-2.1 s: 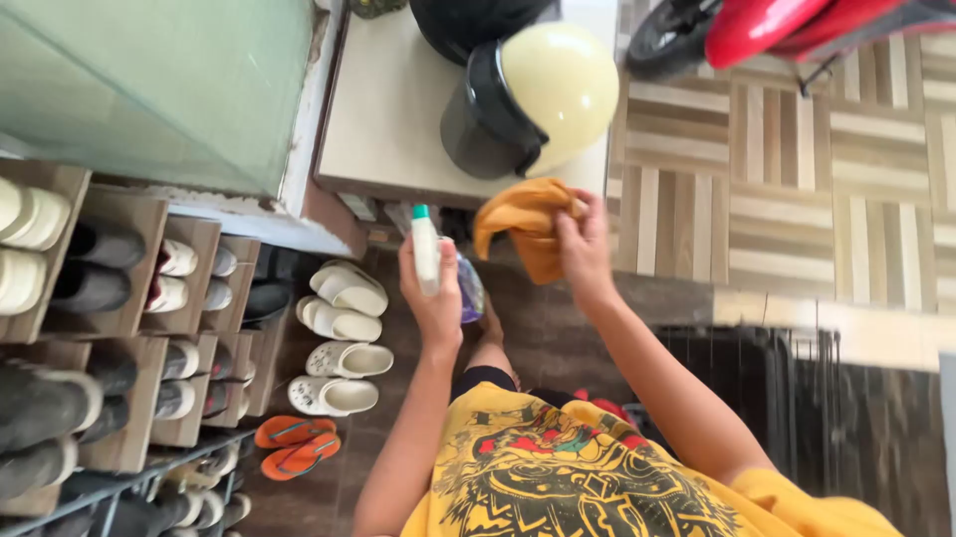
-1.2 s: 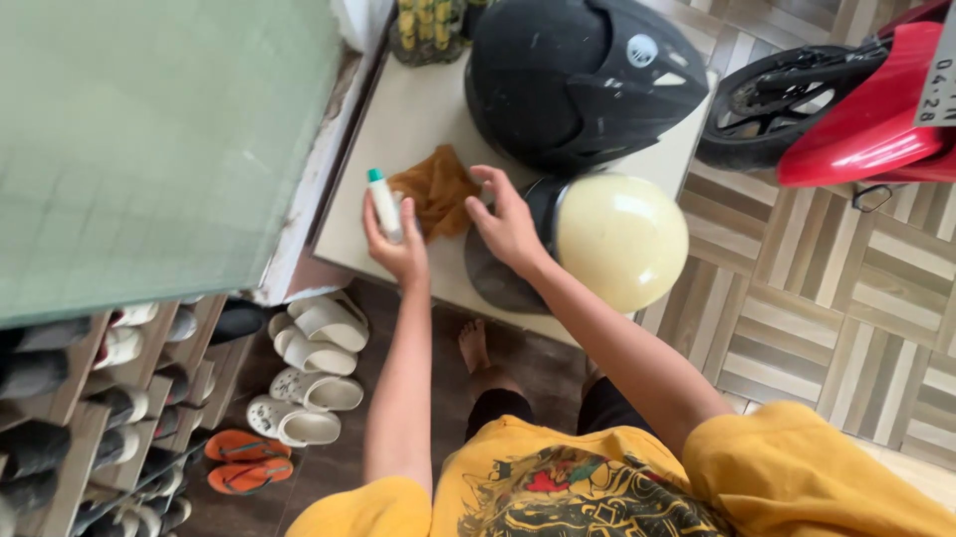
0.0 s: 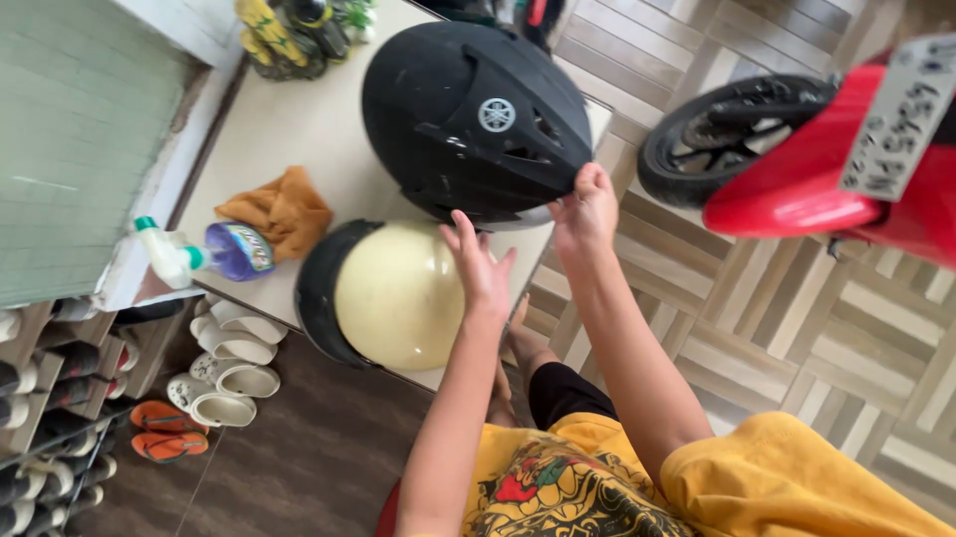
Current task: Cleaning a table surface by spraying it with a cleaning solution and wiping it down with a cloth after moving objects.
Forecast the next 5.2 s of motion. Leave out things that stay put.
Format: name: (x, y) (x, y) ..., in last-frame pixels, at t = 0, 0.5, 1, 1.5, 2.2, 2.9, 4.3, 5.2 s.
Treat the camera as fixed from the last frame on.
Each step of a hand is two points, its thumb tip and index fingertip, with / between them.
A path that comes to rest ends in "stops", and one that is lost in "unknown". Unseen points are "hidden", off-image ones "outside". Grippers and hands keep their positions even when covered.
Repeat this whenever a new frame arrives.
black helmet: (478, 122) (679, 259) (623, 280) (585, 260) (626, 257) stops
cream helmet with dark visor: (388, 295) (388, 295) (388, 295) (388, 295) (388, 295) (405, 287) (695, 367) (672, 334)
left hand: (453, 206)/(440, 228) (625, 291)/(621, 312) (620, 287)/(594, 310) (603, 287)/(596, 296) (584, 262)/(584, 255) (375, 341)/(324, 354) (566, 333)/(541, 342) (704, 331)/(674, 318)
right hand: (590, 165)/(585, 163) (778, 347)/(767, 332) (668, 314)/(665, 310) (650, 297)/(645, 295) (620, 234)/(623, 223) (390, 234)/(393, 217) (774, 353)/(768, 362) (696, 345)/(706, 355)

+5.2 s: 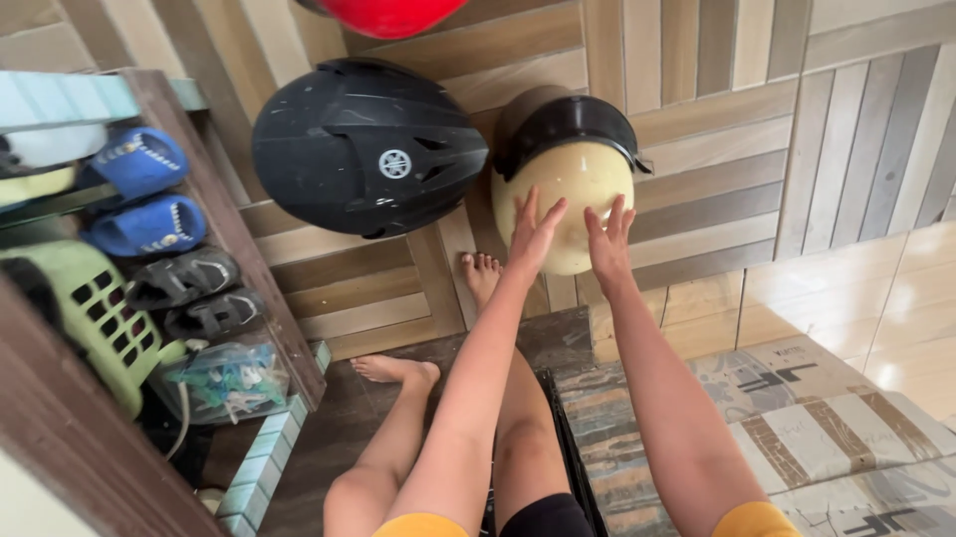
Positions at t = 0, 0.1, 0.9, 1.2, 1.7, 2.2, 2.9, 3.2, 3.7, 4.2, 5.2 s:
left hand: (568, 197)/(533, 186) (565, 199)/(537, 188) outside outside outside outside outside outside outside outside outside
right hand: (584, 207)/(618, 196) (574, 208)/(603, 195) outside outside outside outside outside outside outside outside outside

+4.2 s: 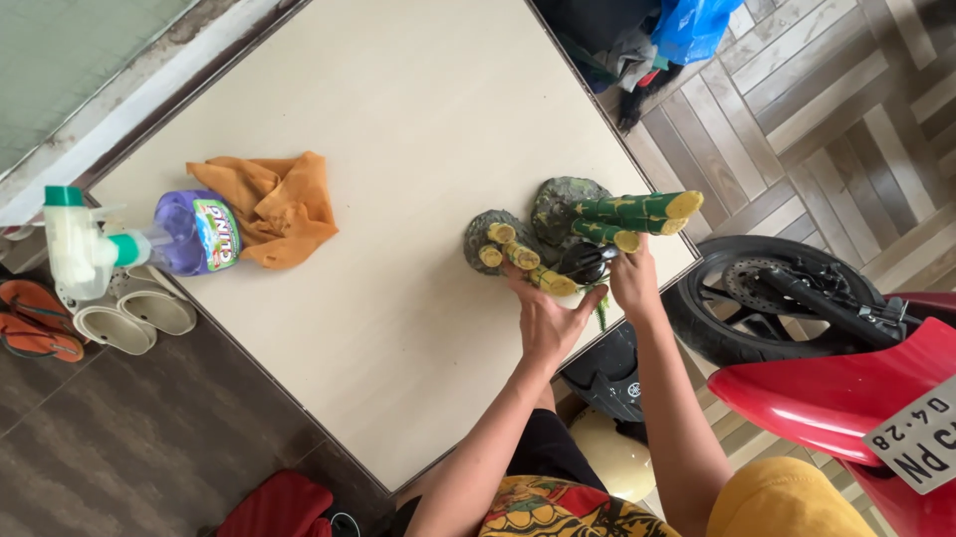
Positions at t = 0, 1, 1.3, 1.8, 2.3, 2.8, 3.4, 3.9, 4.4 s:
purple spray bottle with white trigger: (167, 239) (167, 239) (189, 230) (371, 219) (380, 227) (380, 187) (316, 341) (351, 390) (368, 368)
orange cloth: (275, 207) (275, 207) (306, 192) (443, 258) (452, 234) (466, 196) (449, 185) (434, 181) (411, 120)
left hand: (608, 284)/(509, 260) (228, 239)/(153, 261) (218, 220)/(152, 202) (408, 195)/(386, 182) (408, 206)/(392, 202) (409, 165)/(394, 160) (313, 314)/(305, 316) (353, 367)/(341, 364) (378, 341)/(354, 339)
right hand: (619, 235)/(630, 208) (328, 243)/(301, 214) (310, 236)/(328, 214) (465, 296)/(440, 258) (400, 286)/(423, 240) (417, 221)/(443, 189) (425, 225)/(458, 190) (451, 199)/(456, 168) (444, 154)/(444, 151)

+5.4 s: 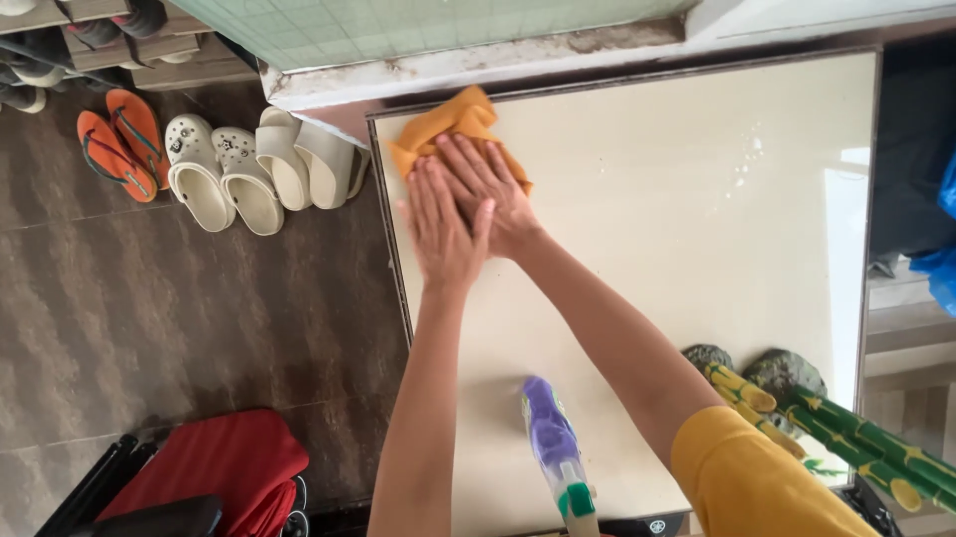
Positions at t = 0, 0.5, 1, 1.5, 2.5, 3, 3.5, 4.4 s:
orange cloth: (457, 142) (485, 122) (703, 98) (844, 95) (673, 141) (507, 161) (423, 185) (516, 188)
left hand: (492, 199)/(433, 163) (532, 178)/(469, 138) (730, 162)/(688, 104) (851, 171)/(833, 104) (689, 222)/(656, 162) (545, 229)/(494, 186) (430, 244)/(407, 211) (517, 230)/(495, 194)
right hand: (447, 213)/(425, 161) (481, 182)/(469, 133) (678, 153)/(694, 102) (801, 142)/(837, 99) (638, 209)/(654, 155) (502, 226)/(495, 178) (429, 240)/(412, 193) (522, 240)/(513, 199)

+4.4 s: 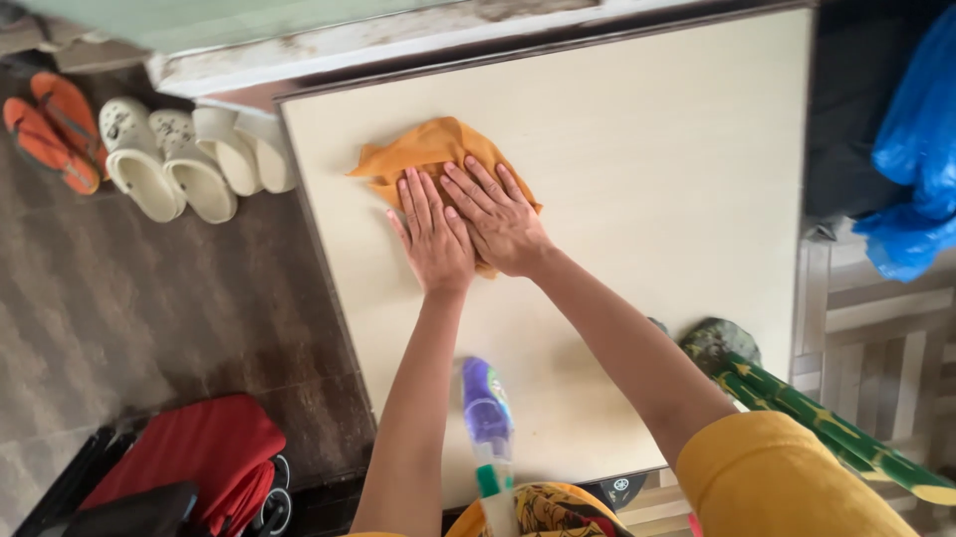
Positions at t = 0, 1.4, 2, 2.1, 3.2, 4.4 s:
orange cloth: (445, 167) (756, 139) (660, 172) (621, 178) (393, 228) (571, 202)
left hand: (449, 210)/(425, 174) (739, 178)/(756, 134) (645, 219)/(652, 172) (611, 223)/(612, 178) (407, 272)/(379, 233) (578, 274)/(564, 209)
right hand: (454, 220)/(442, 179) (731, 199)/(749, 156) (636, 240)/(650, 183) (598, 261)/(611, 190) (423, 306)/(389, 239) (553, 301)/(565, 211)

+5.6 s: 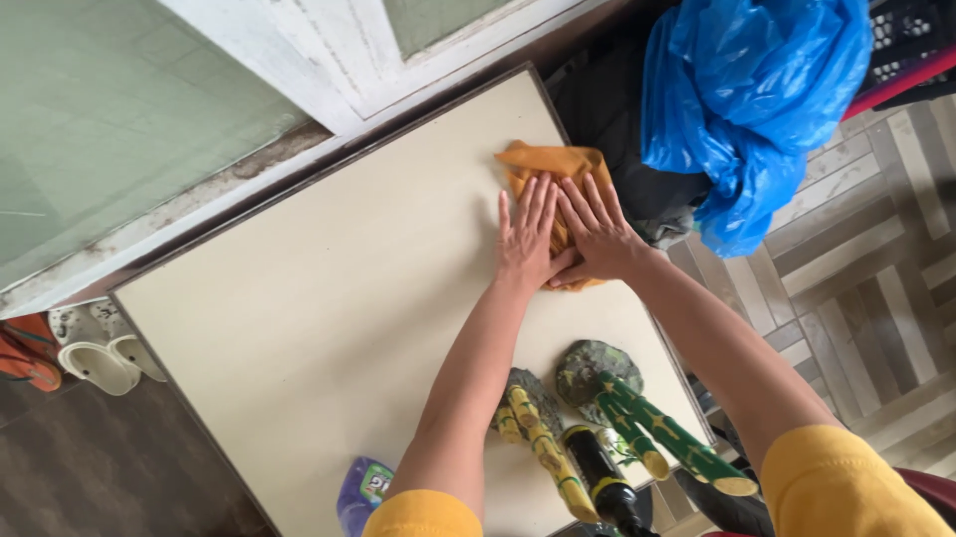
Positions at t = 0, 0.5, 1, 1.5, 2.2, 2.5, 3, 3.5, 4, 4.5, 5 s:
orange cloth: (562, 194) (447, 245) (332, 321) (270, 378) (313, 370) (368, 328) (490, 257) (568, 228) (542, 245) (409, 297) (303, 366)
left hand: (572, 252)/(554, 184) (471, 308)/(436, 248) (368, 379)/(320, 328) (315, 424)/(254, 388) (360, 422)/(310, 371) (401, 396)/(363, 331) (514, 333)/(482, 260) (590, 304)/(565, 230) (555, 313)/(533, 249) (431, 358)/(397, 298) (350, 414)/(297, 372)
right hand: (555, 290)/(557, 193) (470, 344)/(443, 251) (377, 409)/(327, 331) (320, 458)/(262, 389) (359, 452)/(315, 375) (405, 421)/(367, 334) (515, 360)/(486, 263) (588, 332)/(566, 234) (572, 347)/(534, 250) (461, 385)/(405, 298) (364, 433)/(291, 374)

